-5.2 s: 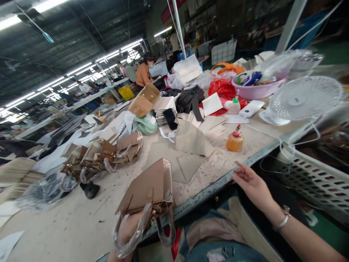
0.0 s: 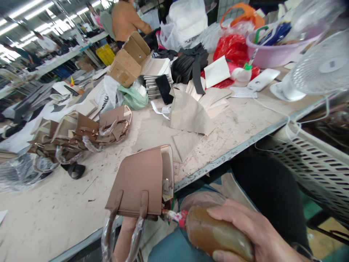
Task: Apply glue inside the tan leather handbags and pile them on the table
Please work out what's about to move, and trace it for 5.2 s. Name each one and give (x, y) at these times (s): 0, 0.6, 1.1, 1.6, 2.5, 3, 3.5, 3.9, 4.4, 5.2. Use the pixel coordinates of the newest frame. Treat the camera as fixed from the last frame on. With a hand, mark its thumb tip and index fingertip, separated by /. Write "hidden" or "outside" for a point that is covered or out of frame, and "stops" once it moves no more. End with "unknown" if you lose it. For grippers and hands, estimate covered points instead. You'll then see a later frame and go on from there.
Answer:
tan leather handbag: hidden hidden (145, 181) (148, 183) (152, 181) (154, 179) (158, 170) (167, 148) (167, 147) (168, 144)
amber glue bottle with red nozzle: (214, 233) (215, 216) (211, 215) (210, 218) (210, 187) (208, 191) (207, 179) (206, 177) (210, 178) (211, 168)
right hand: (219, 248)/(214, 217) (221, 228)/(214, 204) (219, 225)/(206, 210) (219, 228)/(214, 228) (220, 196)/(208, 192) (216, 203)/(205, 190) (209, 188)/(204, 176) (210, 187)/(204, 177) (216, 185)/(207, 179) (216, 176)/(209, 169)

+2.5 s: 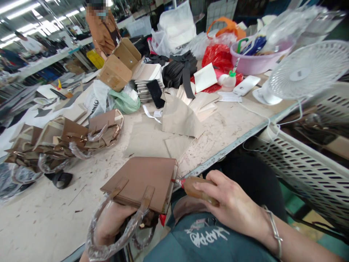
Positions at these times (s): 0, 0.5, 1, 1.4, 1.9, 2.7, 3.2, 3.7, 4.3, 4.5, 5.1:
tan leather handbag: (143, 186) (145, 184) (148, 175) (157, 152) (157, 151) (159, 148) (162, 149) stops
amber glue bottle with red nozzle: (199, 189) (197, 193) (197, 181) (196, 179) (200, 180) (201, 170) (204, 168) (205, 170) (205, 168) (209, 165) (205, 163)
left hand: (145, 205)/(147, 190) (145, 198)/(145, 183) (143, 168)/(145, 166) (158, 139)/(162, 142) (158, 139)/(161, 143) (161, 135)/(164, 137) (166, 134)/(169, 137) stops
right hand: (208, 197)/(197, 193) (204, 204)/(195, 192) (199, 189)/(194, 178) (200, 189)/(195, 179) (206, 187)/(197, 181) (205, 178)/(199, 171) (210, 174)/(202, 169) (210, 177)/(204, 170) (211, 174)/(204, 169) (213, 172)/(206, 166) (210, 169)/(202, 164)

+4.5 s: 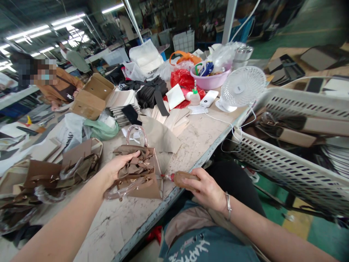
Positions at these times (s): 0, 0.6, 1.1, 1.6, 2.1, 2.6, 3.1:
right hand: (191, 186)/(183, 183) (188, 184)/(180, 181) (189, 182)/(179, 179) (188, 182)/(183, 175) (184, 185)/(184, 174) (185, 191)/(181, 179) (187, 190)/(183, 179)

